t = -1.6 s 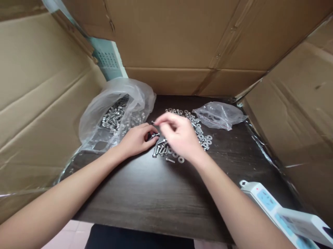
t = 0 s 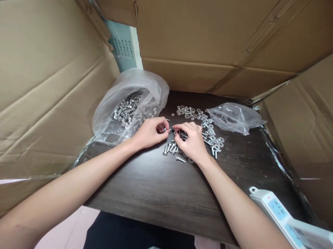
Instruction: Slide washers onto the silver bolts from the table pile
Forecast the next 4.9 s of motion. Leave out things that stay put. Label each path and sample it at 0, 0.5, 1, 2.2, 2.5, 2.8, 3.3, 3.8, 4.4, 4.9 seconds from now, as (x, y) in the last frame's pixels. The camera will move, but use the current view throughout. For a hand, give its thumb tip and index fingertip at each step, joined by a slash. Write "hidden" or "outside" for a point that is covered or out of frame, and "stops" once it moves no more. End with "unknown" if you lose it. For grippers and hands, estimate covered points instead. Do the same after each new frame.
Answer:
left hand: (167, 132)/(168, 131) (169, 135)/(172, 128) (169, 134)/(174, 122) (170, 134)/(175, 119) stops

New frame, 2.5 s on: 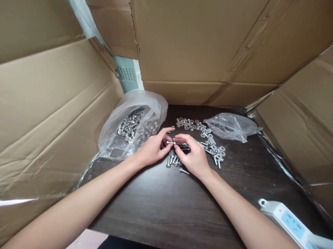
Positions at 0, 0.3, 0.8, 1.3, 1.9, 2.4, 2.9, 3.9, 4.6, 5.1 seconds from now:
right hand: (176, 145)/(174, 138) (176, 145)/(175, 138) (176, 144)/(175, 141) (176, 144)/(175, 139) (176, 144)/(175, 140) (176, 144)/(176, 143) (177, 145)/(174, 147) (177, 144)/(174, 142) (175, 144)/(174, 142) (176, 146)/(175, 135)

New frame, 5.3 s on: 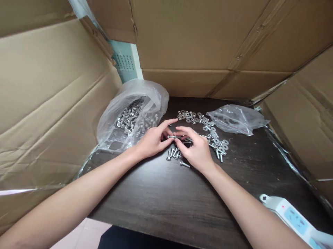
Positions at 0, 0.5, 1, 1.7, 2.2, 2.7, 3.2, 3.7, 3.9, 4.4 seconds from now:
left hand: (173, 139)/(178, 120) (174, 139)/(179, 121) (173, 138)/(177, 122) (174, 138)/(181, 124) (173, 139)/(180, 124) (175, 140)/(183, 127) (178, 143)/(183, 135) (177, 141)/(178, 137) (176, 141)/(176, 138) (176, 145)/(175, 143)
right hand: (177, 139)/(175, 129) (177, 137)/(174, 137) (178, 136)/(174, 136) (181, 140)/(187, 152) (182, 140)/(183, 147) stops

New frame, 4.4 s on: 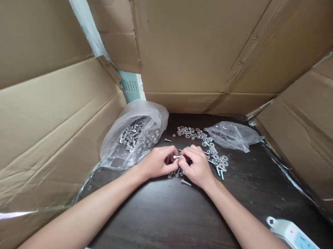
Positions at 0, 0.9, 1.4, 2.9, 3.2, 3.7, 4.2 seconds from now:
silver bolt: (176, 157) (177, 152) stops
small silver washer: (180, 157) (181, 152) (180, 152) stops
left hand: (177, 161)/(176, 160) (176, 155)/(176, 152) stops
right hand: (181, 155)/(184, 162) (181, 157)/(179, 154) (180, 155)/(182, 157) (185, 153)/(179, 152) (188, 155)/(178, 151) (185, 154)/(178, 150) (185, 153)/(180, 155)

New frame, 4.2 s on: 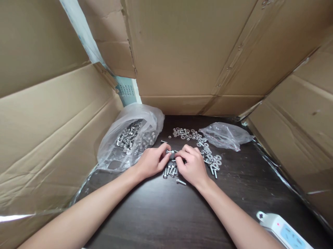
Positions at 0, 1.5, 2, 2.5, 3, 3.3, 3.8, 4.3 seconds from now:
silver bolt: (170, 152) (170, 151) (169, 152) (170, 152) (172, 154) (174, 153) (175, 152) (184, 145)
small silver washer: (173, 152) (172, 151) (171, 152) (172, 152) (174, 154) (176, 153) (177, 152) (186, 145)
left hand: (170, 155)/(170, 152) (170, 155)/(170, 153) (169, 155)/(170, 152) (169, 155)/(170, 152) (171, 157)/(172, 154) (172, 158)/(174, 152) (172, 160)/(175, 149) (167, 151)/(169, 144)
right hand: (180, 154)/(175, 156) (180, 156)/(174, 159) (182, 156)/(173, 152) (180, 154)/(174, 153) (175, 154)/(173, 156) (176, 154)/(175, 156) (179, 151)/(178, 157) (188, 145)/(184, 150)

